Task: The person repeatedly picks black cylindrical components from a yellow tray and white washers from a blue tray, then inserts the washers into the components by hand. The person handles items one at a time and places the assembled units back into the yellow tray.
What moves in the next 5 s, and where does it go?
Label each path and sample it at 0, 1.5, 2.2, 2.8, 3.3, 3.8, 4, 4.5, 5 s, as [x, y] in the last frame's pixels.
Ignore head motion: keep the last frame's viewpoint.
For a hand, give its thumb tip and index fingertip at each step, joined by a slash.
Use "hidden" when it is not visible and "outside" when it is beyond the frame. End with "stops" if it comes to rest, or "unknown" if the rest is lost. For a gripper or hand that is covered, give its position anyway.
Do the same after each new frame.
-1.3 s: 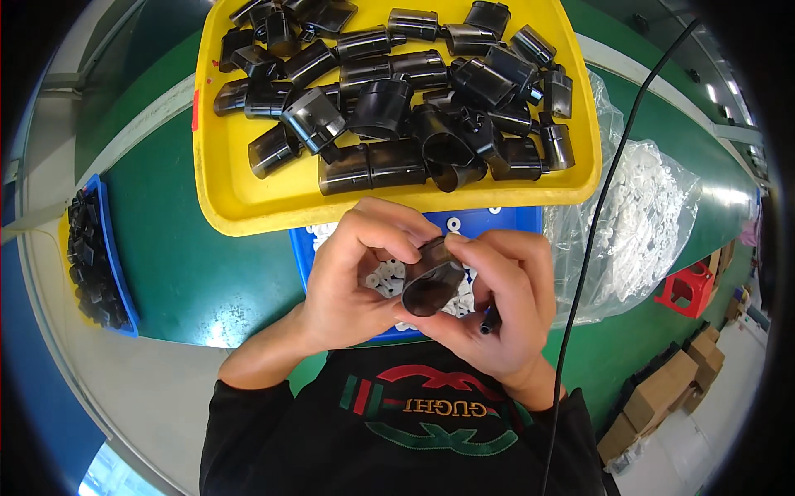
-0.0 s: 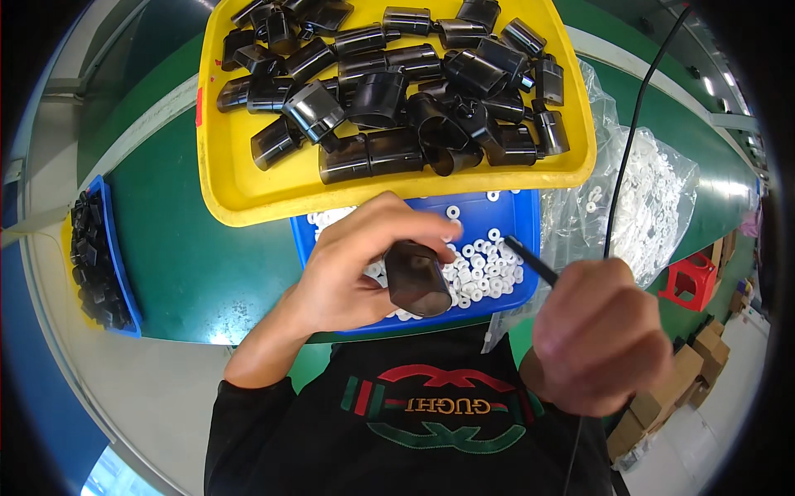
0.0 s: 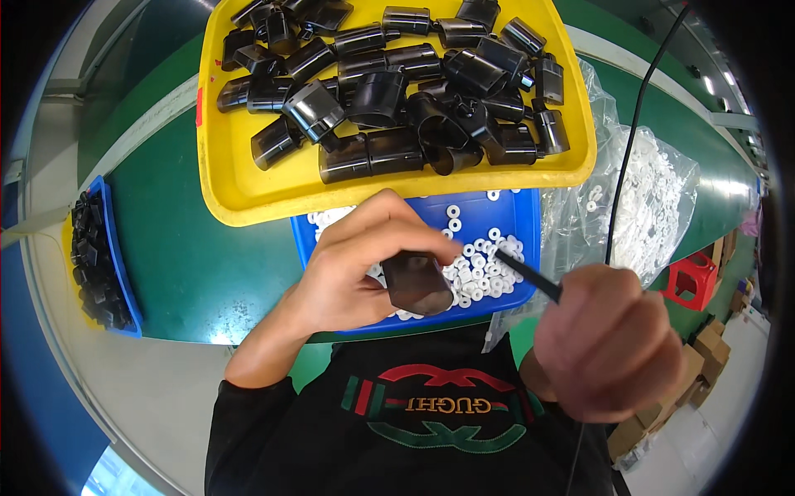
black rod tool: [530, 275] hidden hidden [528, 229] [527, 232] [529, 233] [531, 233] [538, 233] [553, 233]
black plastic shell: [416, 281] [403, 273] [351, 206] outside outside stops
black plastic shell: hidden hidden hidden hidden hidden hidden hidden [341, 25] [395, 204]
left hand: [436, 288]/[435, 246] [428, 284]/[410, 250] [382, 226]/[327, 168] outside outside outside [327, 26]/outside [335, 46]/[336, 7] [383, 250]/[405, 162]
right hand: [595, 385]/[584, 391] [430, 366]/[466, 363] [472, 237]/[462, 218] [453, 231]/[449, 208] [449, 234]/[449, 217] [451, 236]/[449, 216] [447, 237]/[453, 229] [445, 233]/[453, 224] [459, 249]/[465, 237]

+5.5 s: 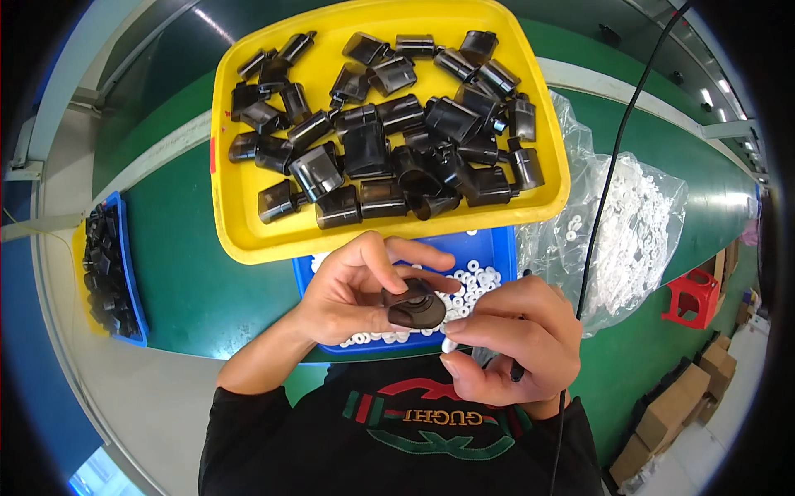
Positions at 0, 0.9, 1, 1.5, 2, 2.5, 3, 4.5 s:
black rod tool: [517, 370] [516, 342] [512, 343] [479, 353] [420, 311] [397, 306] hidden [503, 262]
black plastic shell: [416, 306] [438, 291] [435, 290] [395, 307] [396, 307] [383, 308] [376, 317] outside
left hand: [395, 326]/[395, 287] [367, 305]/[413, 251] [366, 296]/[408, 249] [415, 332]/[430, 293] [410, 322]/[415, 293] [415, 323]/[413, 294] [419, 328]/[405, 299] outside
right hand: [443, 352]/[452, 328] [450, 330]/[459, 290] [448, 331]/[457, 292] [445, 334]/[424, 302] [502, 392]/[540, 382] [439, 344]/[444, 366] [431, 370]/[447, 374] [400, 302]/[416, 267]

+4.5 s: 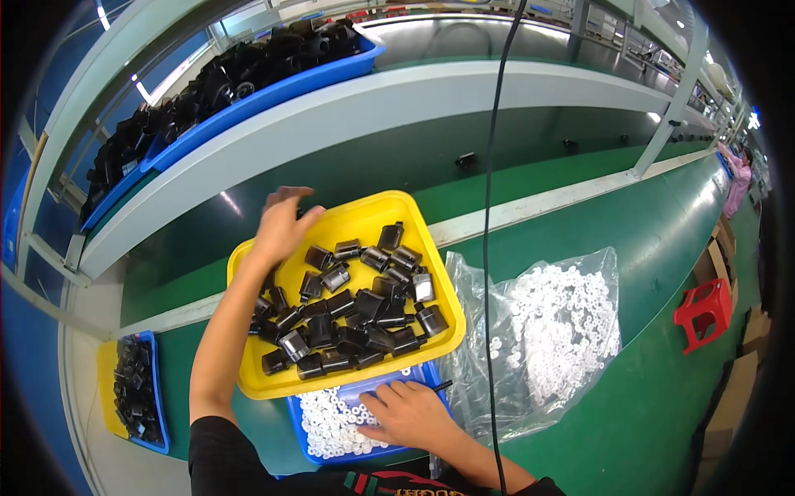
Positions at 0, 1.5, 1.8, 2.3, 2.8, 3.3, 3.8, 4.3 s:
black rod tool: [441, 387] [443, 384] [444, 386] [440, 383] [416, 410] [389, 438] [383, 441] [398, 446]
black plastic shell: [288, 195] [313, 212] [313, 212] hidden hidden hidden hidden hidden
black plastic shell: hidden [361, 330] [354, 400] [348, 428] [351, 422] [352, 422] [354, 428] [369, 430]
left hand: [319, 212]/[307, 191] [358, 343]/[364, 325] [348, 417]/[347, 384] [349, 442]/[355, 417] [352, 437]/[358, 412] [351, 438]/[359, 402] [355, 448]/[359, 392] [364, 447]/[370, 397]
right hand: [365, 426]/[372, 401] [383, 414]/[384, 412] [384, 414]/[385, 410] [385, 408]/[383, 401] [377, 412]/[381, 399] [358, 452]/[355, 412] [362, 446]/[351, 413] [370, 447]/[362, 415]

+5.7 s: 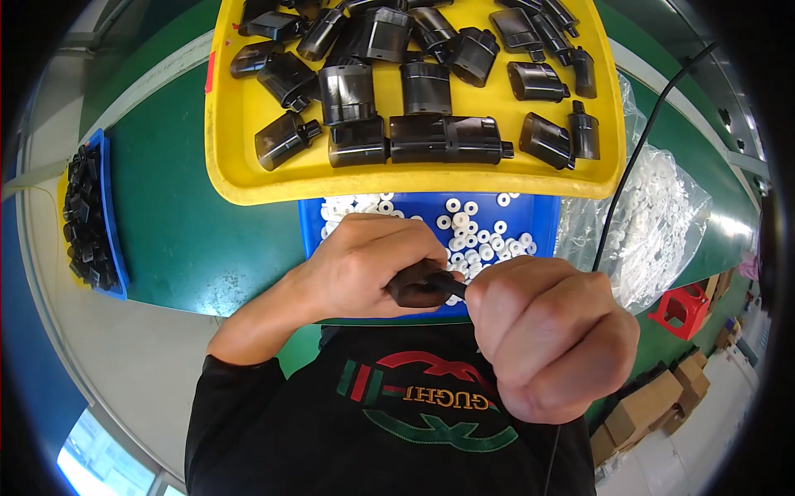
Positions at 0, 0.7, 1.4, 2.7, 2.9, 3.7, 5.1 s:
black rod tool: [450, 286] [422, 295] [426, 289] [539, 247] [545, 245] [521, 230] [547, 234]
black plastic shell: [419, 285] [405, 300] [396, 287] [436, 281] hidden outside hidden
left hand: [445, 291]/[434, 264] [435, 302]/[433, 267] [440, 299]/[434, 264] [411, 251]/[406, 239] [445, 189]/[370, 74] outside [442, 54]/outside
right hand: [473, 391]/[529, 391] [450, 389]/[476, 381] [451, 380]/[515, 399] [485, 284]/[484, 273] [452, 248]/[454, 220] [435, 235]/[442, 231] [449, 222]/[452, 219]

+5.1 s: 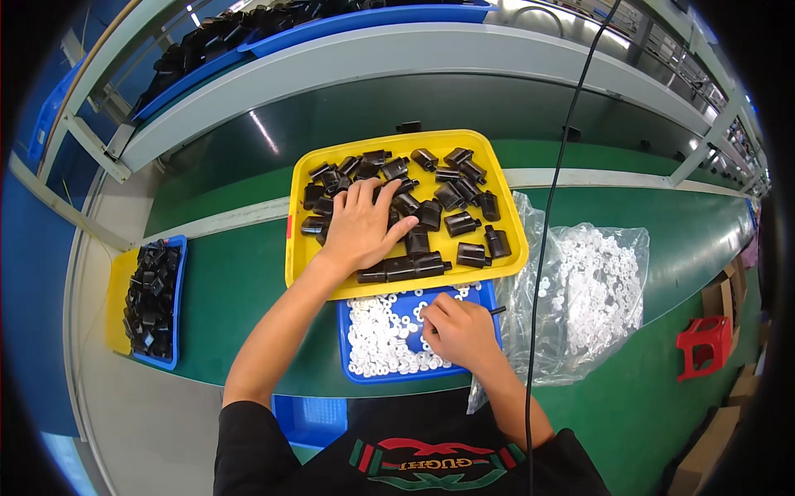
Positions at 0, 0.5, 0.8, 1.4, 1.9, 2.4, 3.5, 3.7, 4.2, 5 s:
black rod tool: [496, 311] [496, 311] [481, 310] hidden hidden hidden [459, 333] [430, 267] [444, 264] [433, 289]
black plastic shell: hidden hidden hidden [337, 207] [345, 238] [408, 329] [399, 304] [398, 301] [377, 285] [387, 286]
left hand: [409, 219]/[393, 180] [362, 206]/[361, 186] [355, 202]/[353, 187] [337, 212]/[337, 175] [332, 247]/[350, 207] [418, 347]/[401, 327] [399, 352]/[406, 340] [387, 308]/[397, 287] [377, 300]/[382, 260] [386, 311]/[376, 248]
right hand: [430, 320]/[430, 315] [431, 329]/[428, 319] [423, 340]/[416, 330] [485, 430]/[429, 426] [498, 450]/[466, 467] [505, 446]/[486, 463] [515, 326]/[510, 346] [458, 286]/[440, 294] [395, 295]/[393, 259] [396, 306]/[383, 260]

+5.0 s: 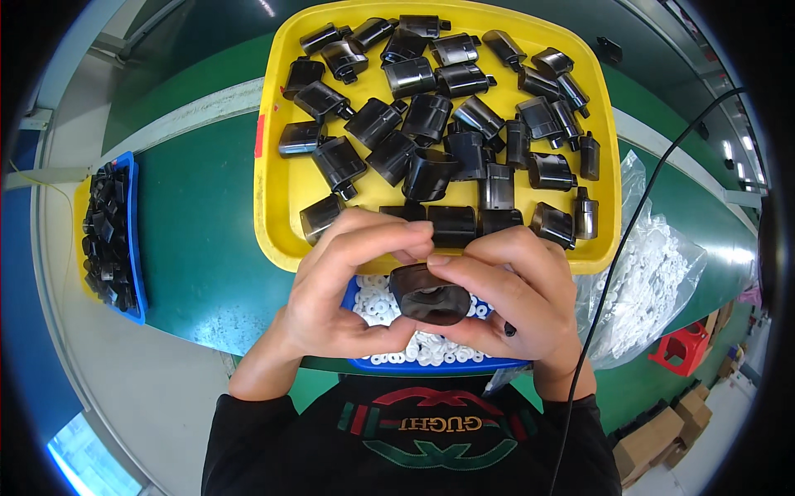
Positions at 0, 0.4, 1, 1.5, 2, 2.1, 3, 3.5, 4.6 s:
black rod tool: [509, 329] [519, 373] [513, 392] [443, 363] [417, 357] [412, 357] [514, 336] hidden hidden
black plastic shell: [429, 294] [435, 326] [407, 344] [409, 339] [414, 340] [410, 341] [363, 337] [342, 288] outside
left hand: [416, 316]/[420, 226] [409, 321]/[405, 246] [431, 336]/[453, 308] [430, 355]/[430, 329] [432, 359]/[437, 325] [432, 361]/[433, 328] [385, 330]/[370, 324] [363, 362]/[343, 267] [435, 14]/outside
right hand: [435, 319]/[434, 259] [449, 353]/[453, 296] [436, 394]/[449, 336] [571, 473]/[577, 456] [430, 452]/[486, 440] [422, 457]/[479, 444] [546, 405]/[567, 421] [483, 309]/[484, 300] [463, 285]/[469, 274]

